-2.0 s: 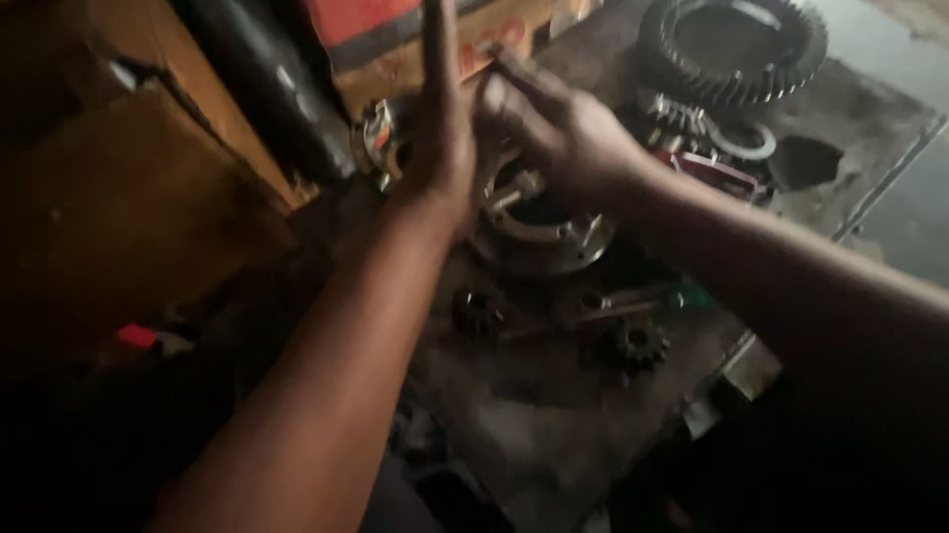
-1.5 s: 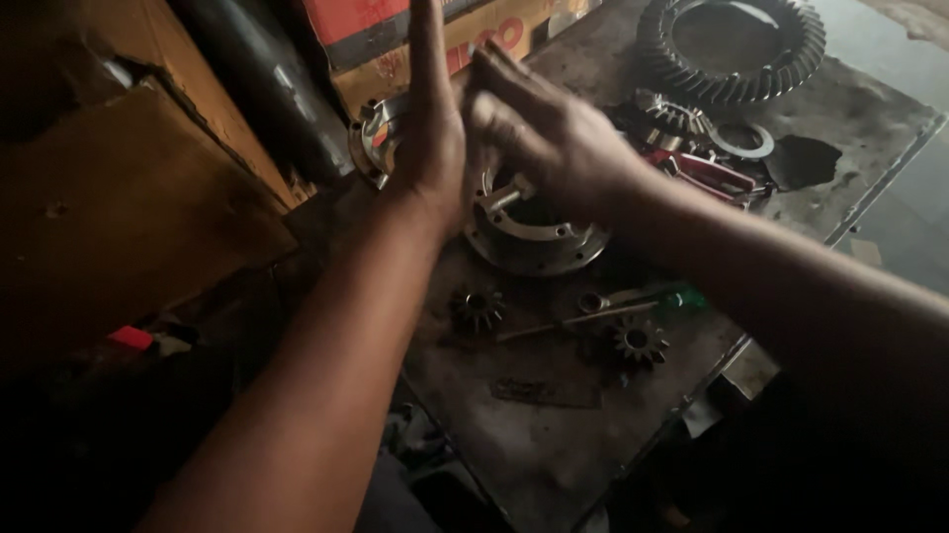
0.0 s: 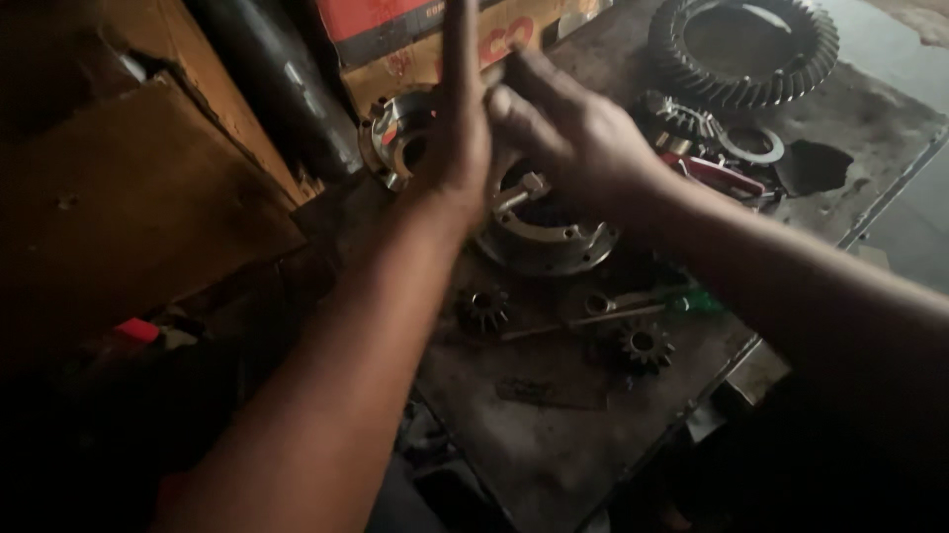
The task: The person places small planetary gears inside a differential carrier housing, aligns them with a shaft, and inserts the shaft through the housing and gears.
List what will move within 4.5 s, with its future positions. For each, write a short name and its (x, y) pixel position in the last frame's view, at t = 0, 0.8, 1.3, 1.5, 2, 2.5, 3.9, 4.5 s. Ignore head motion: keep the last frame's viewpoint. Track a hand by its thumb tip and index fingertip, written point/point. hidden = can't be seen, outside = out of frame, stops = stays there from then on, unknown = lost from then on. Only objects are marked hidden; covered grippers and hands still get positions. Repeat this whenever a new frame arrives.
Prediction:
small round metal thrust washer: hidden hidden hidden hidden hidden hidden (513, 99) (489, 86)
dark piece of sandpaper: hidden hidden hidden hidden hidden hidden (550, 65) (511, 104)
left hand: (450, 13)/(503, 23) (457, 18)/(498, 24) (455, 14)/(512, 30) (447, 19)/(517, 26) (445, 20)/(532, 40) (444, 29)/outside (492, 85)/(518, 99) (466, 70)/(488, 78)
right hand: (502, 106)/(528, 36) (499, 103)/(516, 49) (505, 98)/(518, 40) (515, 86)/(516, 42) (508, 87)/(510, 43) (489, 143)/(501, 63) (549, 59)/(540, 49) (519, 137)/(492, 112)

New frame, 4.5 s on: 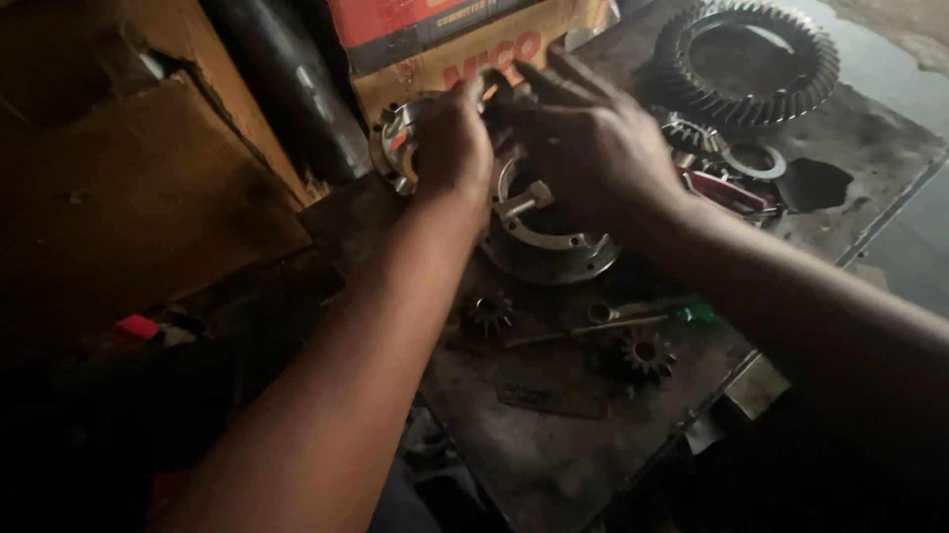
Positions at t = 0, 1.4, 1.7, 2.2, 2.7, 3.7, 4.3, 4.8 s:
left hand: (473, 72)/(494, 81) (480, 89)/(503, 102) (482, 98)/(497, 105) (477, 92)/(492, 101) (476, 72)/(485, 91) (497, 56)/(489, 77) (479, 27)/(470, 46) (504, 41)/(494, 56)
right hand: (525, 139)/(499, 113) (500, 186)/(491, 98) (502, 194)/(495, 93) (506, 221)/(489, 129) (497, 221)/(480, 110) (515, 207)/(493, 101) (495, 192)/(487, 84) (501, 190)/(495, 77)

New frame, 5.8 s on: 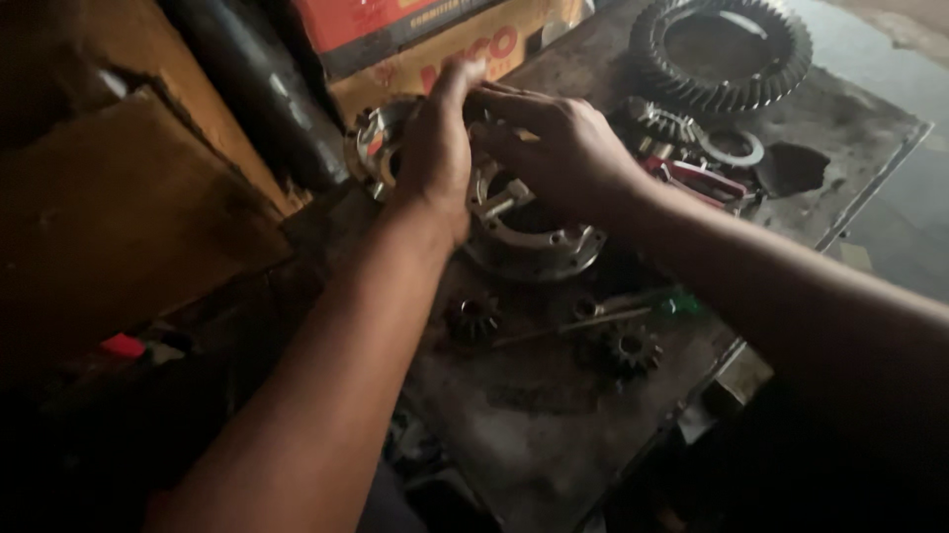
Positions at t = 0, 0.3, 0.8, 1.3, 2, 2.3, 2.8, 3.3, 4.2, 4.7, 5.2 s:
dark piece of sandpaper: hidden (489, 103) (499, 122) (496, 117) (491, 110) (489, 107) hidden hidden hidden hidden (493, 116)
left hand: (473, 69)/(503, 88) (475, 98)/(500, 99) (474, 110)/(496, 109) (444, 57)/(457, 59) (465, 69)/(496, 80) (462, 79)/(490, 84) (444, 95)/(468, 88) (425, 40)/(452, 42) (442, 42)/(475, 76) (419, 30)/(437, 23) (464, 108)/(485, 106)
right hand: (478, 136)/(462, 84) (483, 138)/(474, 82) (505, 113)/(499, 100) (474, 156)/(450, 94) (493, 123)/(482, 88) (492, 137)/(477, 81) (482, 137)/(454, 103) (473, 169)/(461, 80) (489, 169)/(464, 78) (483, 189)/(455, 93) (502, 132)/(479, 94)

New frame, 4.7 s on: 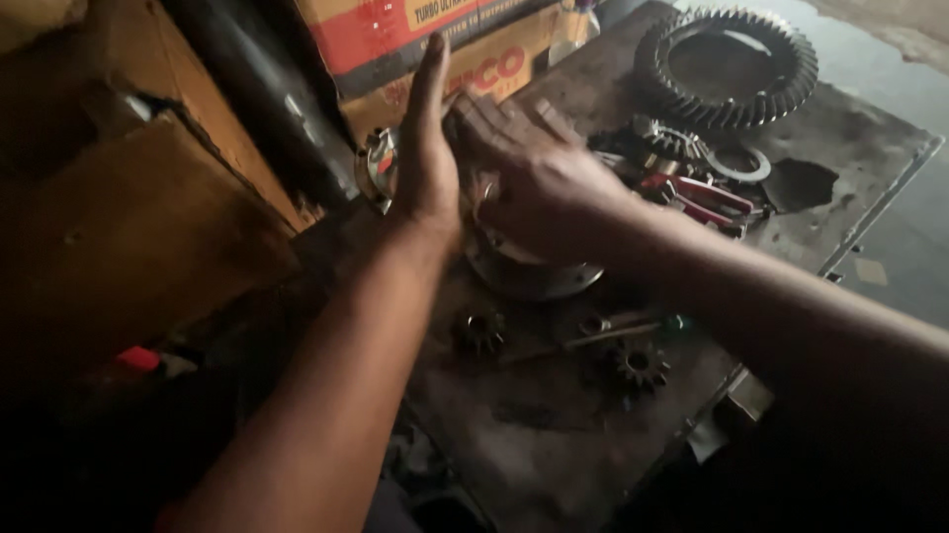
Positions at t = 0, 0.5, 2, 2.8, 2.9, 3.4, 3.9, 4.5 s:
dark piece of sandpaper: hidden (500, 132) (533, 103) (531, 105) (528, 107) (519, 104) (520, 102) (513, 94)
left hand: (429, 51)/(446, 43) (471, 124)/(492, 121) (492, 117)/(502, 121) (504, 126)/(495, 126) (503, 126)/(492, 128) (506, 122)/(493, 131) (506, 125)/(497, 122) (504, 113)/(496, 127)
right hand: (490, 202)/(463, 110) (509, 148)/(487, 111) (531, 130)/(541, 106) (521, 121)/(515, 116) (519, 125)/(513, 119) (523, 128)/(519, 115) (531, 118)/(529, 115) (530, 96)/(519, 131)

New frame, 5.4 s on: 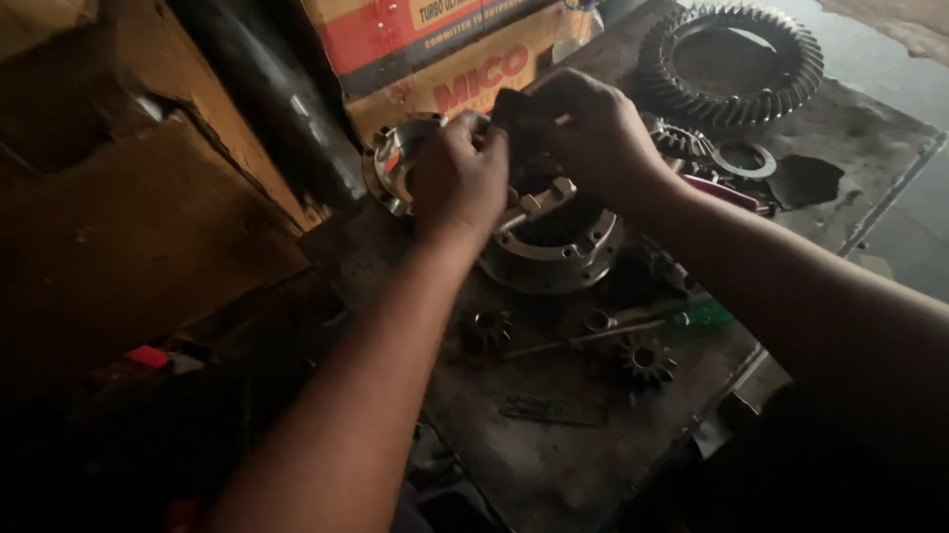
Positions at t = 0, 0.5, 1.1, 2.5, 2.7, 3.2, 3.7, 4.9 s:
small round metal thrust washer: (485, 133) hidden hidden (501, 120) (500, 121) (497, 115) (490, 115) (509, 125)
dark piece of sandpaper: (516, 114) (508, 108) (515, 107) (536, 104) (541, 116) (535, 109) (529, 117) (534, 150)
left hand: (498, 127)/(490, 133) (439, 150)/(434, 146) (484, 139)/(478, 137) (492, 115)/(501, 118) (496, 114)/(509, 117) (494, 120)/(507, 115) (491, 119)/(498, 107) (507, 127)/(512, 130)
right hand: (523, 127)/(532, 113) (510, 124)/(507, 95) (514, 122)/(519, 114) (535, 112)/(542, 95) (527, 133)/(519, 118) (529, 114)/(535, 100) (529, 127)/(529, 113) (524, 135)/(534, 128)

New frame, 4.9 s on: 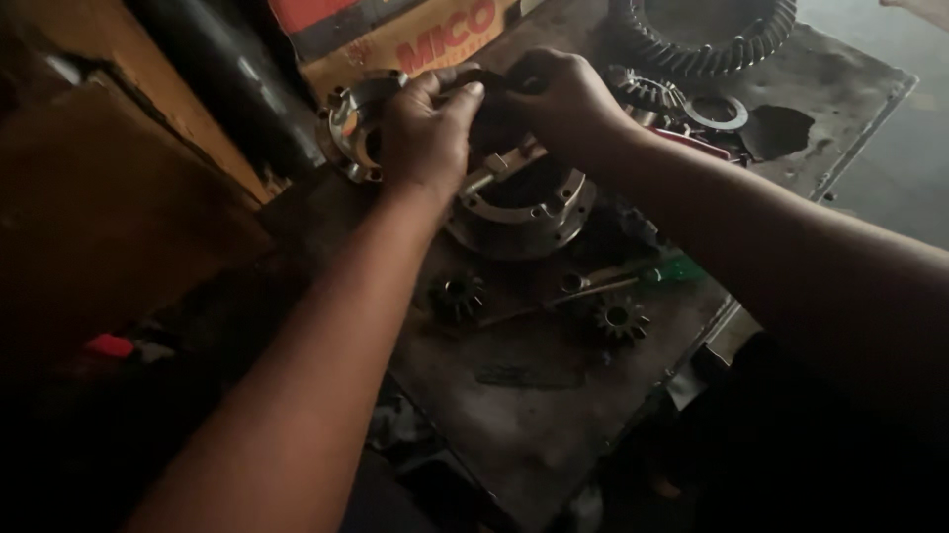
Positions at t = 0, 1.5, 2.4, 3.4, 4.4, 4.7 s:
small round metal thrust washer: (474, 87) hidden hidden (466, 136) (479, 153) hidden
dark piece of sandpaper: (501, 113) (492, 114) (482, 149) (501, 108) hidden hidden
left hand: (471, 89)/(478, 93) (457, 100)/(463, 89) (459, 126)/(468, 121) (441, 120)/(462, 126) (454, 132)/(477, 139) (461, 101)/(487, 102)
right hand: (489, 97)/(501, 89) (553, 52)/(552, 26) (587, 51)/(577, 26) (497, 141)/(476, 93) (503, 153)/(476, 102) (486, 182)/(467, 111)

